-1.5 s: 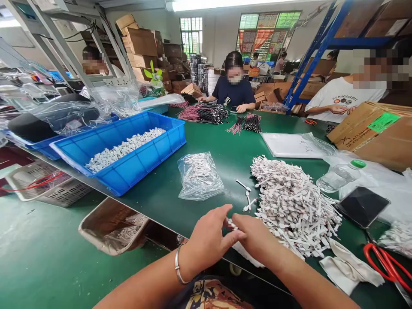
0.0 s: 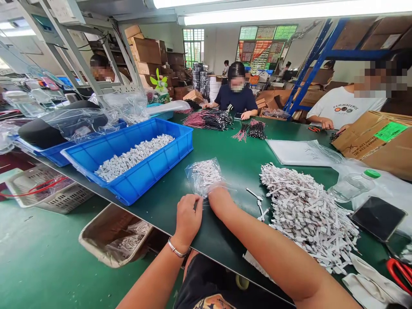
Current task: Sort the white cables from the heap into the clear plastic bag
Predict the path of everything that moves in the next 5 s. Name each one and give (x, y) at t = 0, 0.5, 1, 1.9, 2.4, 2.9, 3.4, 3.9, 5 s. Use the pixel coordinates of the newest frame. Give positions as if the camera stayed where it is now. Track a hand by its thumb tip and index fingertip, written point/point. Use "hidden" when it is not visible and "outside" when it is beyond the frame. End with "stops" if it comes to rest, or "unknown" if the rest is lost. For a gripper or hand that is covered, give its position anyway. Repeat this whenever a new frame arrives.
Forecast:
short white cable: (260, 207) (260, 207) (260, 207) (260, 207) (260, 207) (264, 209) (291, 254) (283, 256) (285, 266)
left hand: (200, 200)/(201, 201) (201, 201)/(203, 202) (202, 200)/(200, 198) (215, 187)/(216, 176) (244, 195)/(242, 195) (263, 206)/(262, 209) (293, 260)/(294, 261) (287, 260)/(283, 251) (277, 244)/(277, 257)
right hand: (208, 197)/(209, 192) (212, 205)/(208, 195) (203, 196)/(204, 192) (197, 223)/(206, 196) (268, 272)/(256, 259) (316, 292)/(306, 280) (307, 266)/(299, 253) (303, 264)/(297, 252) (304, 265)/(304, 282)

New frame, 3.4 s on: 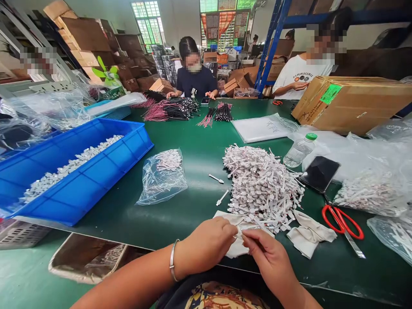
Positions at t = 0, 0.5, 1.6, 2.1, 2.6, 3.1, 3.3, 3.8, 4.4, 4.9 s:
short white cable: (239, 232) (231, 237) (231, 246) (222, 238) stops
short white cable: (216, 179) (216, 179) (216, 179) (216, 179) (220, 187) (229, 228) (228, 234) (224, 231) stops
short white cable: (223, 197) (223, 197) (223, 197) (223, 197) (223, 197) (223, 197) (223, 197) (225, 195) (224, 231) (229, 233)
left hand: (234, 240)/(237, 240) (227, 242)/(227, 234) (220, 229)/(222, 241) (211, 191)/(213, 192) (222, 190)/(226, 185) (221, 227)/(221, 224) (221, 223)/(219, 233) (219, 202)/(216, 203) (216, 236)/(218, 235) (220, 231)/(220, 247)
right hand: (247, 241)/(242, 230) (243, 241)/(241, 230) (243, 241)/(245, 256) (230, 233)/(234, 242) (240, 234)/(241, 223) (242, 235)/(238, 228) (243, 233)/(239, 232) (235, 233)/(233, 225) (242, 239)/(243, 216) (242, 234)/(239, 237)

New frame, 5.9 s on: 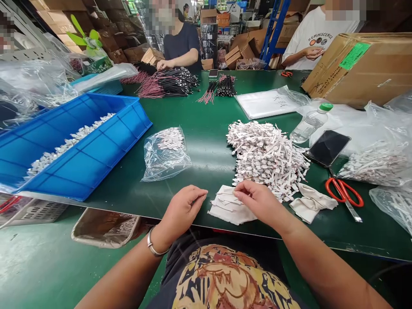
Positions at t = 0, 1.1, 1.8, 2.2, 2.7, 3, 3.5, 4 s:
crumpled white wiping rag: (312, 203) (312, 203) (312, 203) (312, 203) (314, 198) (345, 229) (307, 224) (280, 239)
left hand: (204, 197)/(210, 194) (220, 208)/(221, 207) (216, 207)/(222, 200) (216, 206)/(222, 199) (210, 201)/(215, 196) (276, 213)/(280, 191) (309, 235)/(293, 238) (281, 240)/(276, 242)
right hand: (238, 193)/(236, 196) (243, 205)/(236, 204) (245, 211)/(238, 205) (320, 203)/(317, 198) (327, 186)/(322, 185) (394, 218)/(363, 216) (357, 236)/(283, 205) (301, 283)/(270, 241)

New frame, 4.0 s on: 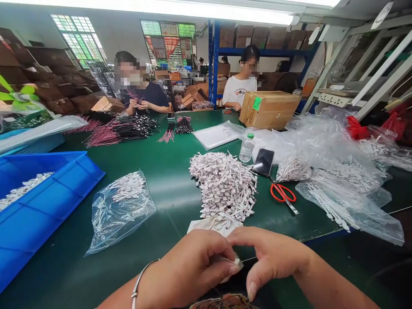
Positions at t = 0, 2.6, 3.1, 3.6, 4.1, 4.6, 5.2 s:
crumpled white wiping rag: (234, 264) (211, 211) (194, 240) (192, 241) (186, 240) (185, 240) (191, 239)
left hand: (232, 266)/(232, 269) (173, 268)/(179, 256) (191, 261)/(195, 249) (192, 261)/(195, 250) (191, 258)/(195, 243) stops
right hand: (248, 301)/(229, 271) (231, 213)/(225, 217) (213, 246)/(207, 250) (211, 242)/(208, 247) (206, 244)/(207, 247) (205, 242)/(206, 246) (213, 236)/(214, 244)

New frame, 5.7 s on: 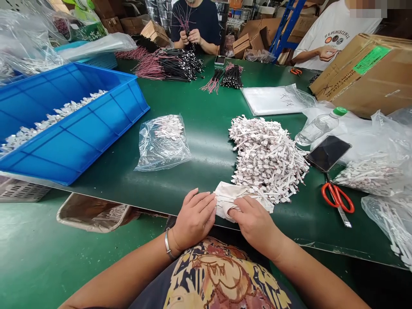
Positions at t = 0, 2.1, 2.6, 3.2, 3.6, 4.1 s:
crumpled white wiping rag: (229, 207) (351, 230) stops
flat white cloth mat: (238, 197) (238, 197) (235, 202) (230, 203) (245, 205) (245, 205)
small bunch of three white cables: hidden (227, 196) (217, 196) (164, 171) (193, 177) (188, 187)
left hand: (214, 212)/(221, 202) (216, 207)/(220, 205) (206, 202)/(209, 201) (166, 169)/(168, 166) (192, 184)/(200, 182) (152, 182)/(157, 172)
right hand: (235, 212)/(228, 214) (287, 218)/(287, 202) (234, 225)/(230, 207) (234, 227)/(231, 209) (206, 198)/(203, 179) (182, 191)/(174, 187)

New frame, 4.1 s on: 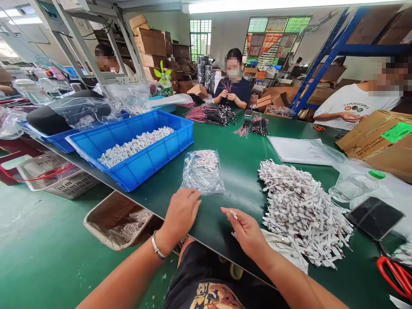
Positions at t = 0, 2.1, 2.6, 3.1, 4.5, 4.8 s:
handful of white cables: hidden hidden hidden hidden (271, 188) (261, 187)
left hand: (201, 201)/(205, 194) (251, 210)/(251, 203) (300, 223)/(300, 223) (302, 217)/(302, 215) (262, 191)/(266, 195) (258, 192)/(253, 198)
right hand: (228, 216)/(219, 210) outside unknown

